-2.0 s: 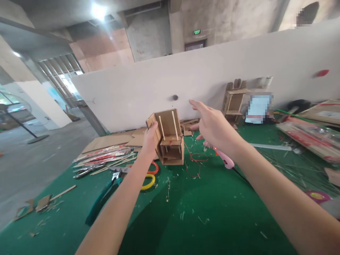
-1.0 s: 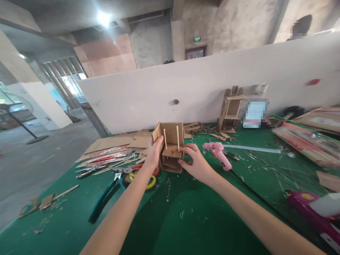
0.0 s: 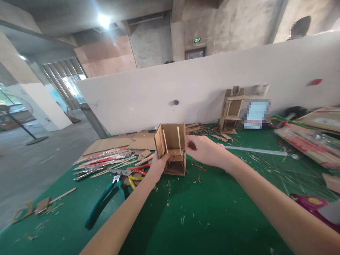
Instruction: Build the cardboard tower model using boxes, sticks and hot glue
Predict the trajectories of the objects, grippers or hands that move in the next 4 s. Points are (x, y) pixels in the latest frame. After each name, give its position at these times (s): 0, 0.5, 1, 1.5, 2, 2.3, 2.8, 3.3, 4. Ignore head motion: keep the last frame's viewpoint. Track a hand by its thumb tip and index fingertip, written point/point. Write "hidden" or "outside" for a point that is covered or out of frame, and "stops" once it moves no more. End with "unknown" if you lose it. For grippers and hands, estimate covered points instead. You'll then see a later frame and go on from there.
cardboard tower model with sticks: (173, 149) (176, 153) (180, 156) (180, 154) (183, 155) (179, 154) (182, 153) (190, 158) (188, 157)
thin red string: (195, 163) (190, 147) (191, 147) (198, 140) (199, 142) (201, 136) (202, 134) (200, 131) (201, 128)
left hand: (168, 154)/(166, 146) (171, 150)/(169, 150) (174, 149)/(173, 144) (169, 146)/(170, 142) (173, 149)/(172, 144) (170, 146)/(170, 143) (172, 146)/(172, 142) (182, 154)/(182, 148) (179, 152)/(179, 143)
right hand: (189, 150)/(190, 153) (198, 129)/(186, 133) (199, 130)/(187, 131) (208, 126)/(200, 127) (206, 128)/(200, 129) (215, 121)/(210, 122) (215, 118)/(210, 119) (211, 117)/(204, 120) (210, 115)/(203, 116)

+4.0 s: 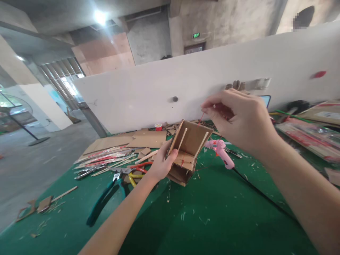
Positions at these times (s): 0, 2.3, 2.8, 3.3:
cardboard tower model with sticks: (187, 153) hidden hidden (178, 143)
thin red string: (200, 123) (203, 130) (204, 127) (181, 130)
right hand: (209, 108)/(202, 110) (216, 104)/(227, 109) (213, 106)/(215, 105) (191, 136)/(187, 133)

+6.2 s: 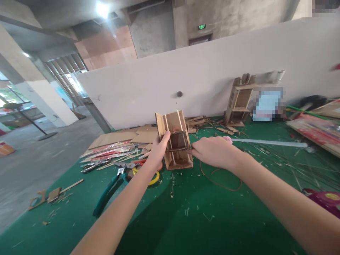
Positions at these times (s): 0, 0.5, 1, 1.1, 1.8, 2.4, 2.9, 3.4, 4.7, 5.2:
cardboard tower model with sticks: (176, 140) (170, 135) (171, 135) (171, 135) (173, 138) stops
pink hot glue gun: (227, 140) (227, 140) (227, 140) (227, 140) (227, 140) (227, 140) (227, 140) (226, 147) (214, 154) (214, 154)
right hand: (193, 149)/(202, 156) (186, 147)/(187, 152) (182, 148)/(183, 151) (181, 150)/(182, 152) (180, 152)/(183, 155) (180, 151)/(183, 154) (186, 155)/(189, 157) (222, 152)/(239, 161) (205, 160)/(214, 170) (204, 160)/(215, 171)

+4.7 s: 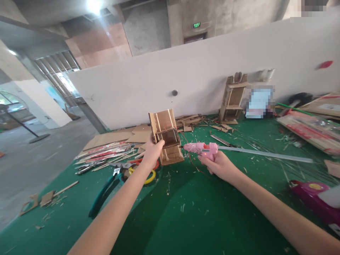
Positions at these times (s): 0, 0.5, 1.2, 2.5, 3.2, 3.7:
left hand: (163, 142)/(161, 134) (163, 141)/(161, 134) (163, 141)/(161, 134) (164, 143)/(160, 135) (163, 140)/(161, 135) (169, 134)/(157, 127)
right hand: (199, 157)/(208, 167) (199, 157)/(209, 167) (199, 157)/(208, 167) (200, 157)/(210, 167) (200, 155)/(210, 164) (199, 160)/(196, 157)

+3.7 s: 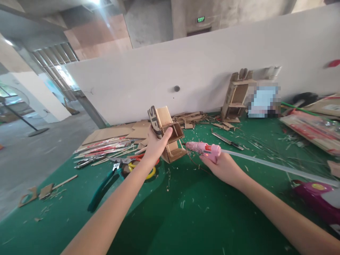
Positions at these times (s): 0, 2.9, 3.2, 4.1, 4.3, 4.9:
cardboard tower model with sticks: (168, 134) (169, 132) (172, 134) (178, 136) stops
pink hot glue gun: (207, 149) (211, 149) (205, 158) (199, 160) stops
left hand: (171, 129)/(158, 123) (163, 124)/(158, 124) (172, 127)/(162, 124) (179, 132)/(169, 124) stops
right hand: (201, 157)/(197, 154) (203, 156)/(202, 159) (199, 165)/(201, 169) (196, 165)/(198, 168) stops

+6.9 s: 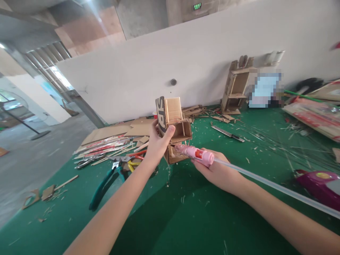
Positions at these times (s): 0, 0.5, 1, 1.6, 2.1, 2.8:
pink hot glue gun: (198, 154) (201, 152) (201, 148) stops
left hand: (172, 126)/(162, 119) (168, 124)/(163, 120) (166, 123)/(164, 119) (162, 123)/(166, 119) stops
right hand: (194, 159)/(197, 163) (195, 159)/(196, 164) (194, 156)/(199, 165) (194, 155)/(205, 167) (194, 156)/(200, 165) (195, 155)/(202, 166)

